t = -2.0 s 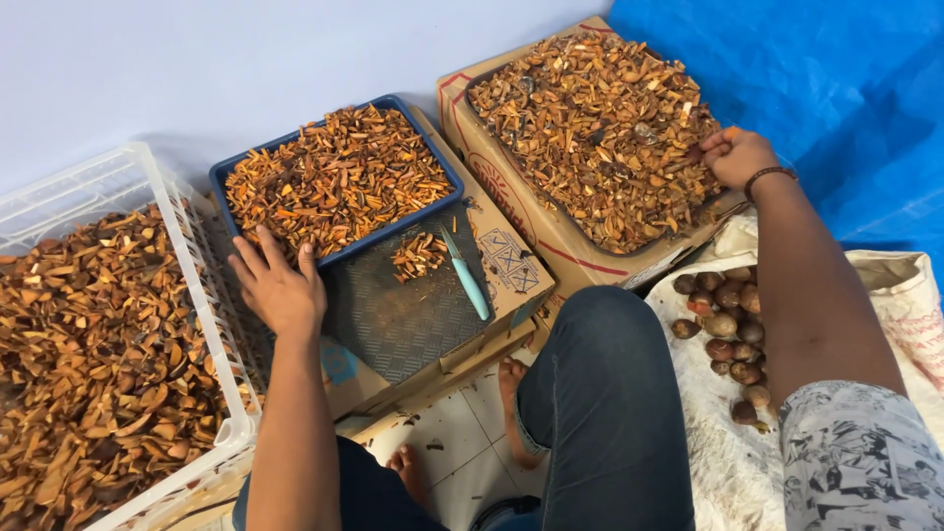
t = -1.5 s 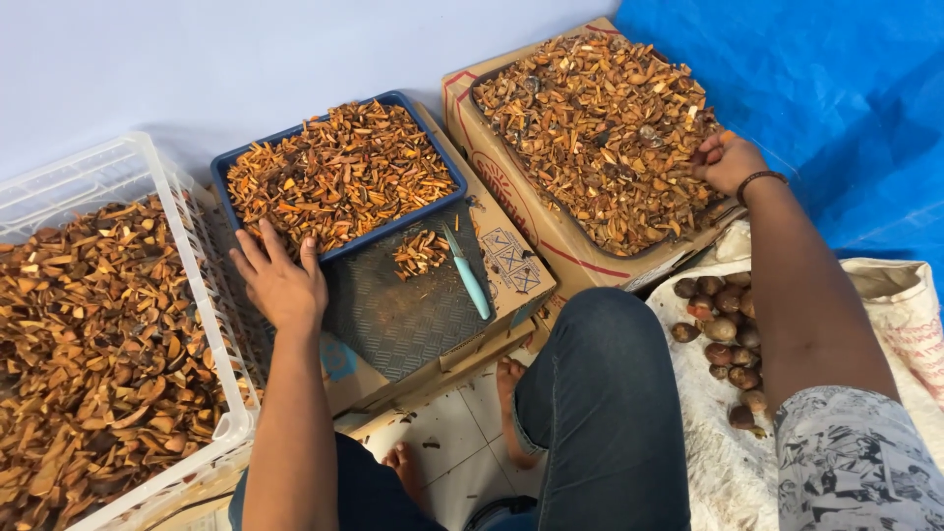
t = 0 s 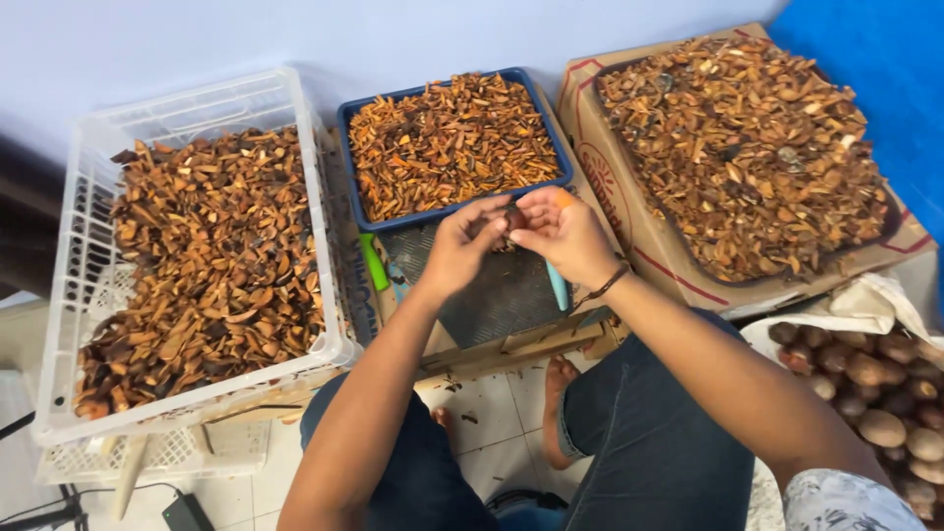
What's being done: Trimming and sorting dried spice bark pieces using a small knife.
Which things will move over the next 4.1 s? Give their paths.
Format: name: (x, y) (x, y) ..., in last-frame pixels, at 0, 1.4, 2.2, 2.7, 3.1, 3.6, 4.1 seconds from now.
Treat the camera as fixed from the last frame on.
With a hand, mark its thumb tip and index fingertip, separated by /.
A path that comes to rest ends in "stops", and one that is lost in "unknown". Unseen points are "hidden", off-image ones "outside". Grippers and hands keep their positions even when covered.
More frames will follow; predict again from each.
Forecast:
small knife with teal handle: (556, 277) (558, 238) (497, 270) (487, 261) stops
dark brown bark piece: (513, 215) (458, 246) stops
left hand: (506, 224)/(508, 198) (458, 257)/(459, 238) (461, 252)/(461, 230) (462, 252)/(459, 233) stops
right hand: (513, 240)/(520, 204) (558, 253)/(568, 239) (507, 285)/(514, 273) (488, 277)/(496, 273) (495, 286)/(485, 246) (492, 288)/(481, 246) (486, 281)/(475, 247)

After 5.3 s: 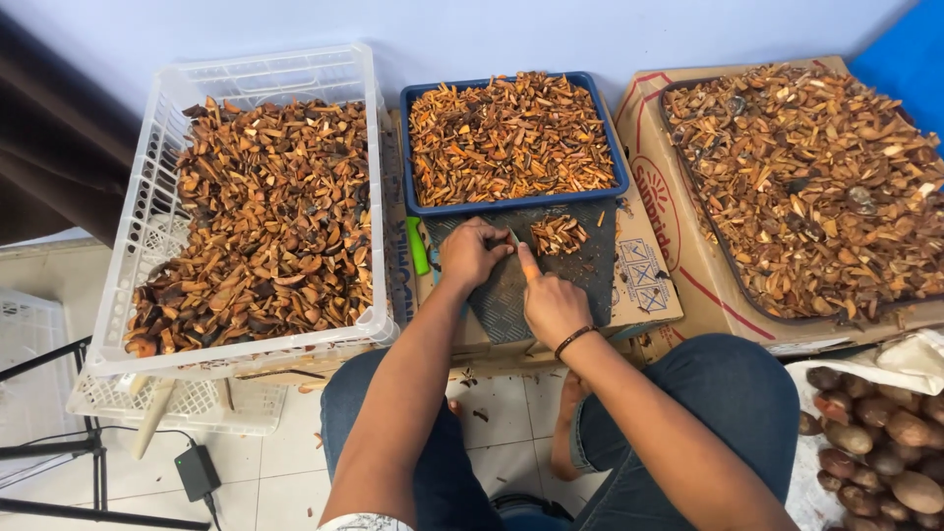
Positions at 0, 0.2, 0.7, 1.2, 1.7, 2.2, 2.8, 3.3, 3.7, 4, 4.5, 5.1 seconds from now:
right hand: (533, 285)/(526, 246) (529, 286)/(524, 245) (525, 285)/(515, 248) (521, 277)/(511, 248) (536, 300)/(532, 265) (541, 282)/(532, 259) (542, 286)/(532, 258) (539, 279)/(530, 251) (539, 285)/(531, 253) (540, 285)/(533, 255) stops

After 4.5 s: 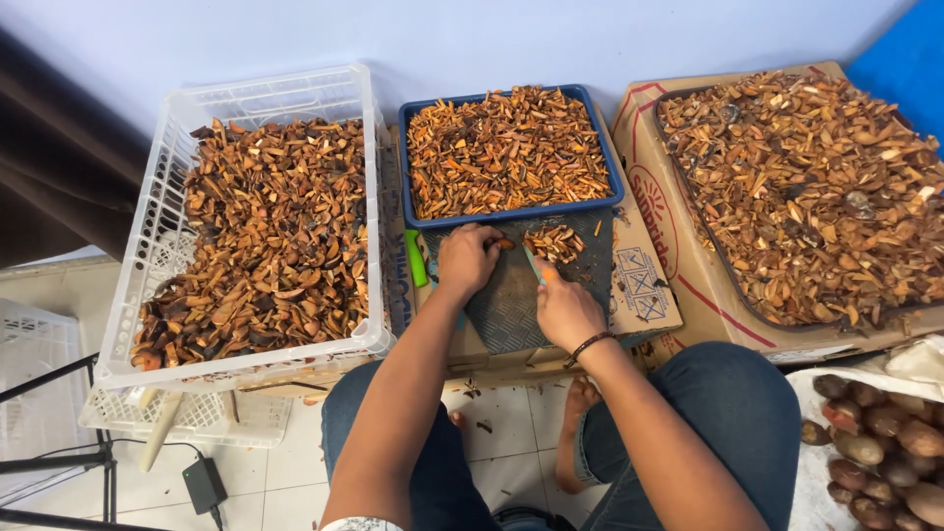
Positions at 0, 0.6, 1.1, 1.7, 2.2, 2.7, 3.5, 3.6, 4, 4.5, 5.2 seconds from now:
small knife with teal handle: (537, 268) (533, 268) (534, 270) (529, 271) (526, 269) (521, 271) (515, 271) (521, 272) (532, 264) (524, 265) (521, 263)
left hand: (497, 249)/(499, 240) (499, 276)/(506, 251) (508, 259)/(503, 243) (504, 266)/(507, 245) (506, 265)/(506, 249) (505, 264)/(503, 253) (498, 263)/(497, 247) (498, 263)/(496, 241) (503, 260)/(501, 243) stops
right hand: (544, 289)/(539, 265) (540, 291)/(537, 266) (538, 292)/(534, 265) (536, 292)/(530, 264) (537, 287)/(529, 260) (529, 291)/(525, 262) (513, 290)/(508, 265) (520, 291)/(512, 258) (538, 284)/(534, 256) (534, 290)/(528, 260) (530, 290)/(528, 261)

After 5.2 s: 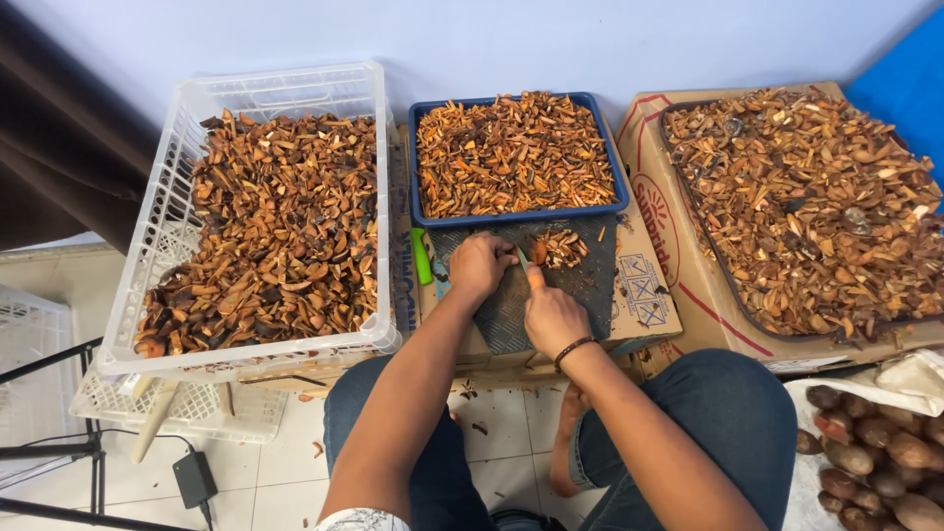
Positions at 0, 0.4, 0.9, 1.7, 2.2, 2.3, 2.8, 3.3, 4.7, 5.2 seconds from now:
small knife with teal handle: (527, 268) (523, 267) (524, 278) (531, 278) (536, 272) (538, 276) (540, 274) (536, 270) (546, 277) (543, 279)
right hand: (535, 296)/(533, 267) (530, 301)/(530, 268) (524, 297)/(516, 271) (537, 292)/(533, 272) (546, 298)/(541, 274) (548, 296)/(543, 276) (546, 293)/(546, 275) (543, 295)/(541, 269) (549, 290)/(553, 314) (546, 290)/(552, 314)

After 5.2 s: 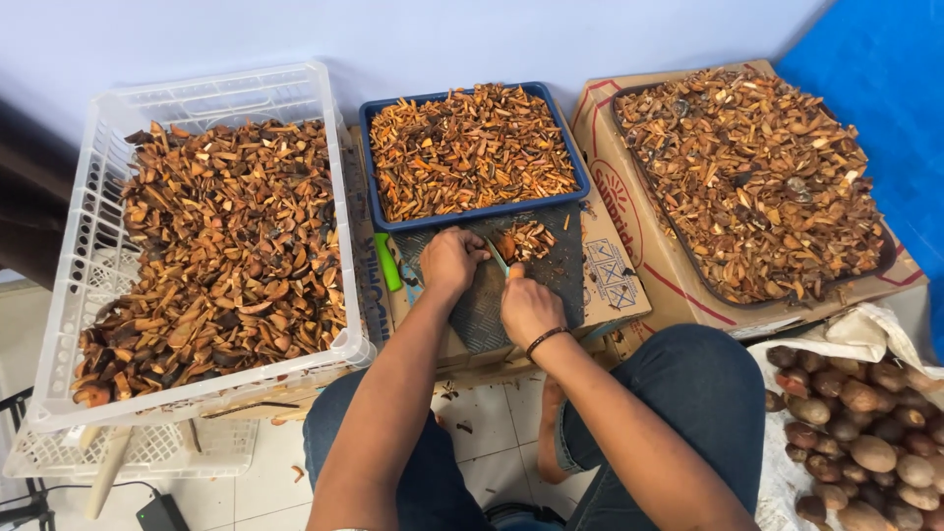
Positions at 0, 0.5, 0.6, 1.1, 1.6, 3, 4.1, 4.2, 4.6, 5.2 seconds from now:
right hand: (509, 279)/(516, 303) (505, 286)/(514, 292) (505, 287)/(514, 293) (510, 284)/(518, 278) (505, 280)/(513, 273) (508, 278)/(518, 288) (505, 289)/(508, 299) (505, 289)/(510, 297) (503, 283)/(512, 275) (510, 287)/(522, 282)

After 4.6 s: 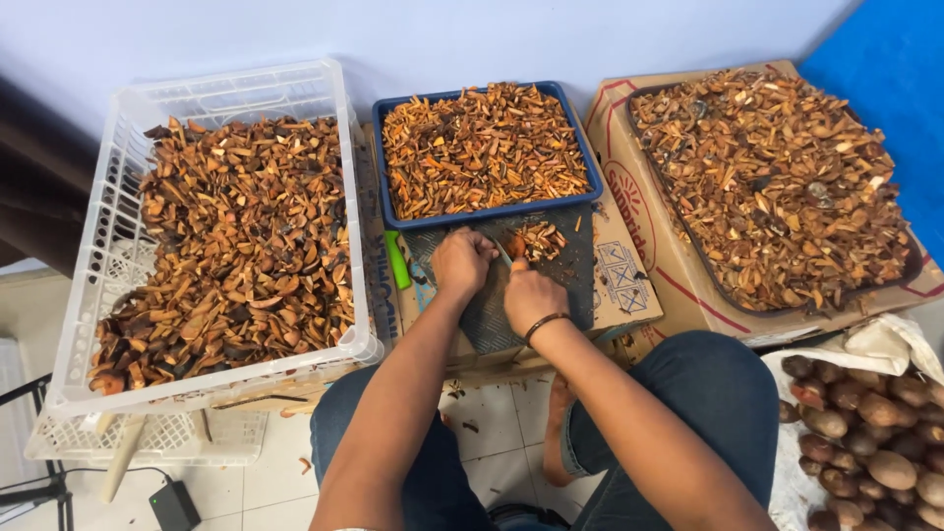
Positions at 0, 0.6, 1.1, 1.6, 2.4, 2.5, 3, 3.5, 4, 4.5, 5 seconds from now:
small knife with teal handle: (510, 264) (514, 272) (515, 269) (519, 273) (558, 255) (559, 256) (523, 277) (529, 270) (550, 272) (539, 274) (544, 277)
dark brown bark piece: (491, 249) (489, 250) (488, 251) (477, 244) (517, 245) (516, 244) (482, 239) (490, 242) (495, 250) (504, 257) (505, 257)
left hand: (490, 256)/(488, 253) (489, 257)/(488, 253) (489, 257)/(489, 255) (486, 253)/(481, 251) (522, 257)/(514, 238) (519, 255)/(516, 239) (490, 244)/(490, 232) (492, 245)/(495, 236) (497, 256)/(497, 244) (504, 270)/(500, 249) (511, 271)/(504, 248)
right hand: (516, 283)/(525, 275) (523, 287)/(535, 282) (521, 284)/(532, 285) (524, 286)/(535, 302) (563, 267)/(577, 272) (561, 268)/(577, 274) (526, 287)/(536, 305) (535, 281)/(543, 294) (552, 280)/(562, 296) (545, 287)/(558, 282) (547, 288)/(559, 293)

